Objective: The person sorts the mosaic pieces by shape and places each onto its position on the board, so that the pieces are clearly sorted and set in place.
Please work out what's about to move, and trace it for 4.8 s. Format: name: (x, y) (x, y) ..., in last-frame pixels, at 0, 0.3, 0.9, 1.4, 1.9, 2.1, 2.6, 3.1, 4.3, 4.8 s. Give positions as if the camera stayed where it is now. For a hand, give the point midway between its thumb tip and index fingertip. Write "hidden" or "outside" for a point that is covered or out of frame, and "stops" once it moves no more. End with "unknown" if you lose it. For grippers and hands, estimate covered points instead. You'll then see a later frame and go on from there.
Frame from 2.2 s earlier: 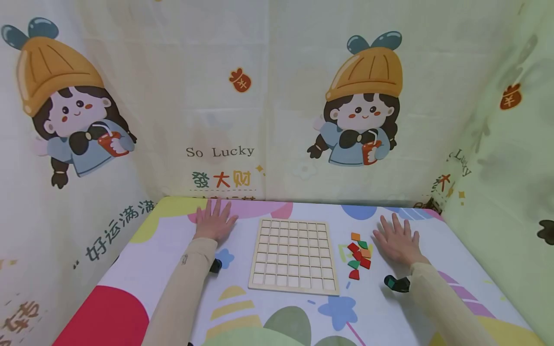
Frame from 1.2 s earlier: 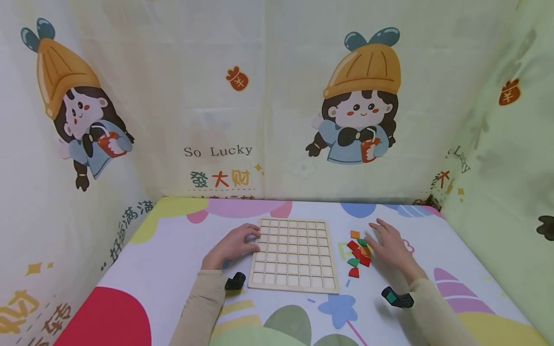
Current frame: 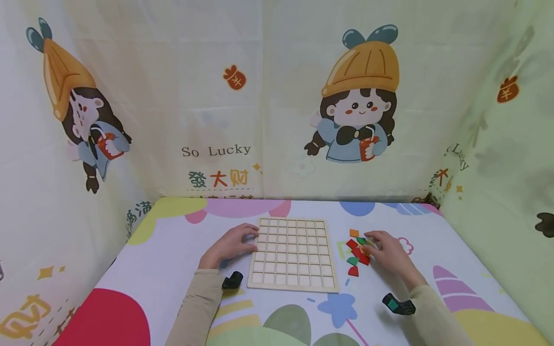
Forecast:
red square tile: (351, 244) (351, 244) (350, 244) (339, 241) (339, 242) (339, 242) (338, 232) (328, 230) (295, 229) (285, 235)
right hand: (364, 244) (361, 244) (350, 245) (338, 244) (337, 246) (337, 246) (336, 236) (328, 232) (294, 231) (282, 237)

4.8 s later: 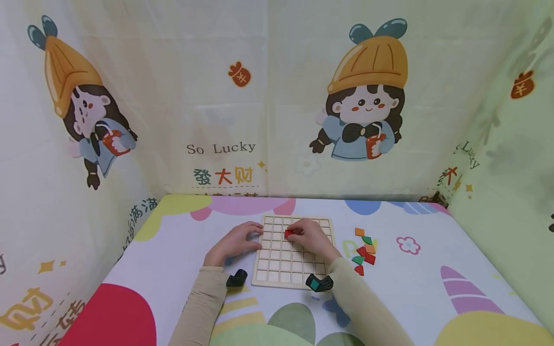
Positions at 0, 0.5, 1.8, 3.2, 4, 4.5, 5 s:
right hand: (286, 236) (284, 238) (285, 238) (324, 231) (367, 238) (375, 246) (370, 234)

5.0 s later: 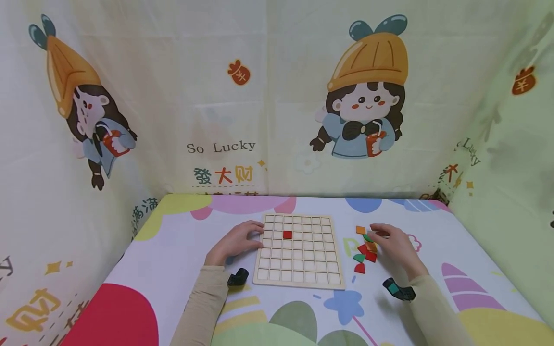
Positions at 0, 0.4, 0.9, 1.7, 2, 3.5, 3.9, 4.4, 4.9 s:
orange square tile: (360, 230) (359, 229) (350, 230) (346, 232) (345, 231) (316, 220) (307, 226) (300, 233) (298, 234)
right hand: (370, 232) (364, 232) (352, 233) (346, 234) (346, 234) (316, 222) (306, 226) (299, 234) (297, 237)

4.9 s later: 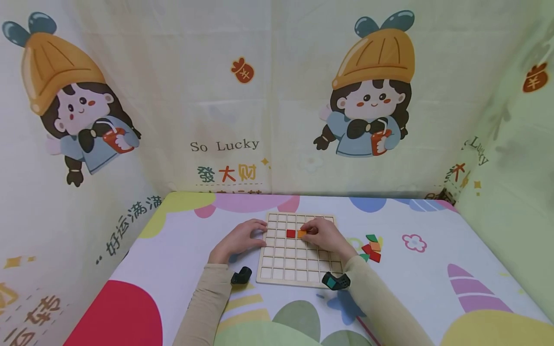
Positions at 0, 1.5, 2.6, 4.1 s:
right hand: (301, 236) (301, 234) (341, 229) (384, 244)

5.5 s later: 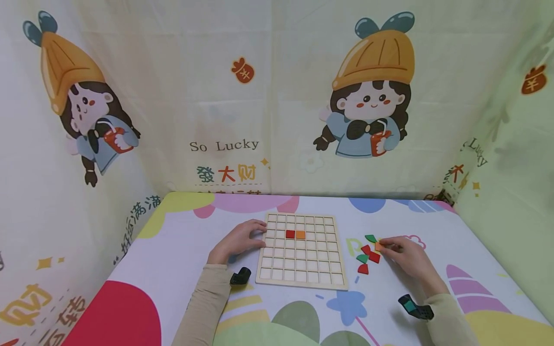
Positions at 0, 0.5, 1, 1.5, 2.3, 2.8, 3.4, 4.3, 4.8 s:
light orange square tile: (377, 246) (381, 246) (381, 243) (374, 233) (343, 223) (326, 219) (315, 230) (310, 234) (309, 234)
right hand: (382, 249) (384, 250) (384, 246) (375, 234) (343, 223) (325, 221) (314, 231) (310, 236) (309, 237)

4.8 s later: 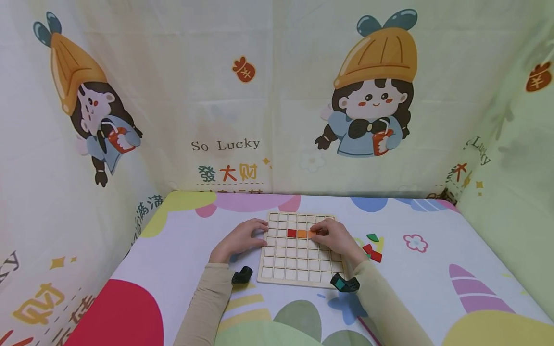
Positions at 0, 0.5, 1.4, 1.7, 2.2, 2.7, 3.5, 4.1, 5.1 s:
right hand: (311, 236) (310, 236) (320, 229) (327, 227) (348, 231) (378, 240) (382, 255) (376, 259) (379, 254)

